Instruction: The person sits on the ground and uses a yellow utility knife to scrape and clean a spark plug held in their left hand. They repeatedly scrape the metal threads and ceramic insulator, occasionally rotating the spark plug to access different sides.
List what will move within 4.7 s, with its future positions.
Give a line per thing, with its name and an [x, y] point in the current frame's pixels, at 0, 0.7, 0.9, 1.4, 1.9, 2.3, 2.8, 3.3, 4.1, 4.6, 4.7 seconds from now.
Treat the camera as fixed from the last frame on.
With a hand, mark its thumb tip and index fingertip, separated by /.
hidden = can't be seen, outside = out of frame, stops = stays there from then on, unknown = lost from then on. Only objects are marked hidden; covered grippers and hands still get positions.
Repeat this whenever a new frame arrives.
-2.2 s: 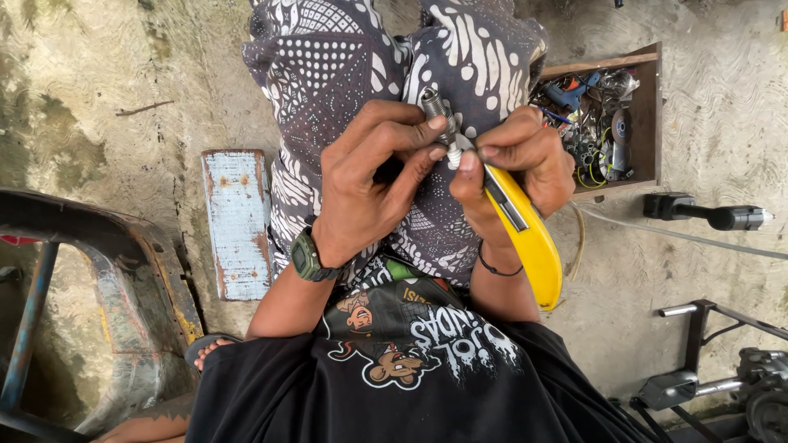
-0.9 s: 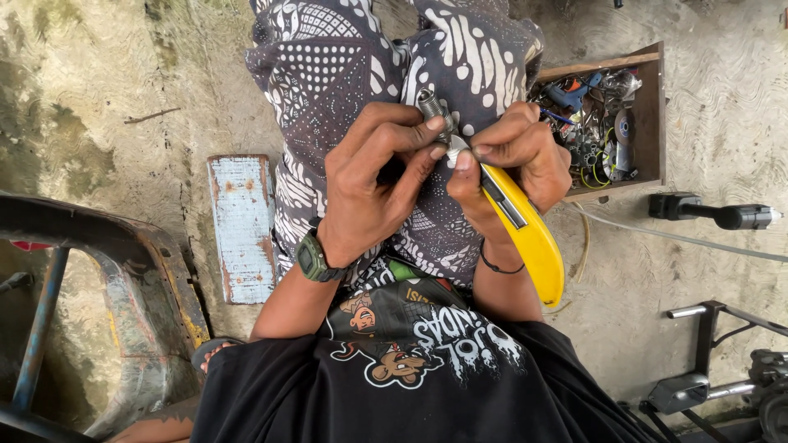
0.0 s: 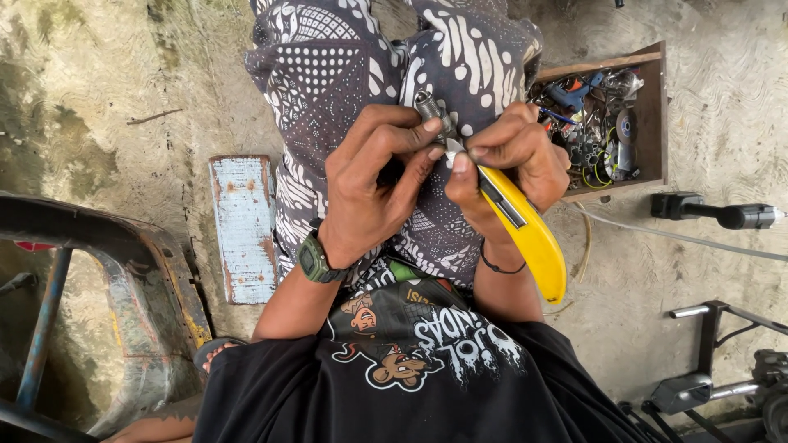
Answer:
left hand: [438, 143]/[431, 133] [438, 140]/[427, 140] stops

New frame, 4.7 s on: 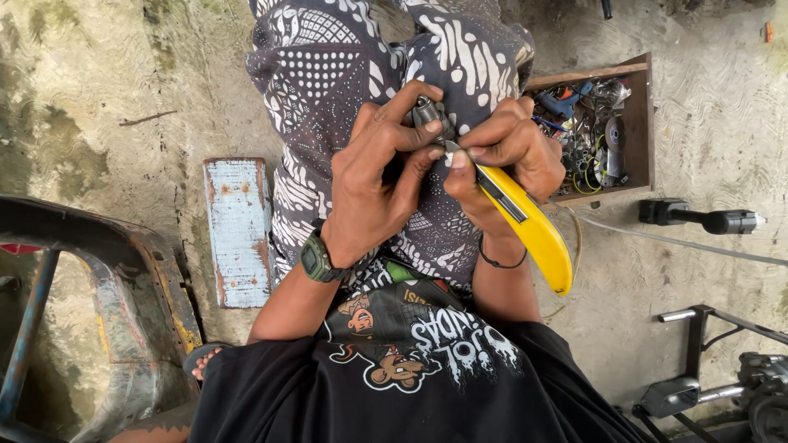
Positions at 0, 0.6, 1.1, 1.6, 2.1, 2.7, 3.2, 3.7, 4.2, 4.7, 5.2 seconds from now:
yellow utility knife: [522, 218] [523, 214] [521, 215] [524, 216] [524, 218] [523, 218] [559, 210] [537, 200] [532, 193] [528, 193] [511, 195]
left hand: [438, 142]/[427, 145] [439, 142]/[429, 144] [438, 141]/[421, 147] [439, 142]/[425, 145] [439, 142]/[429, 144] [439, 140]/[428, 143] [441, 145]/[433, 116] [458, 148]/[440, 111] [446, 150]/[438, 100] [446, 140]/[440, 87] [444, 143]/[413, 139]
right hand: [456, 149]/[485, 165] [461, 142]/[491, 158] [458, 144]/[488, 160] [459, 146]/[490, 162] [461, 148]/[489, 164] [458, 150]/[486, 163] [536, 167]/[520, 158] [506, 143]/[518, 145] [481, 147]/[518, 151] [506, 167]/[512, 149] [474, 181]/[495, 170]

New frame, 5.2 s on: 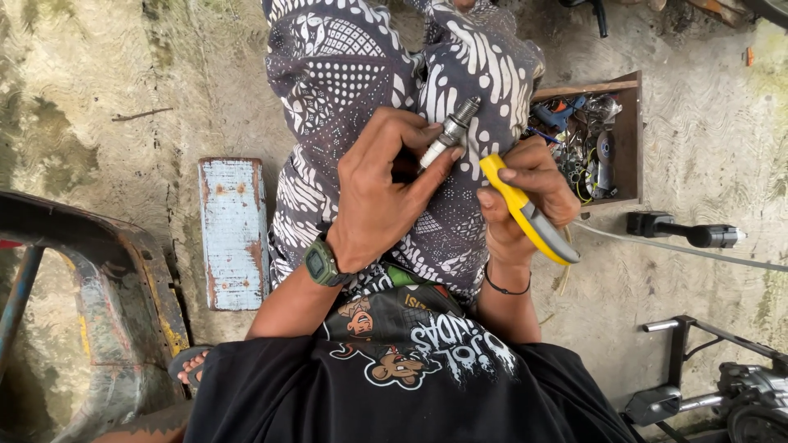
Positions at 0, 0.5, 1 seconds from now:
yellow utility knife: [520, 204] [521, 206] [503, 200]
left hand: [456, 151]/[427, 146] [463, 151]/[451, 130] [460, 151]/[448, 135]
right hand: [484, 189]/[504, 180] [518, 224]/[523, 177] [493, 201]/[512, 174]

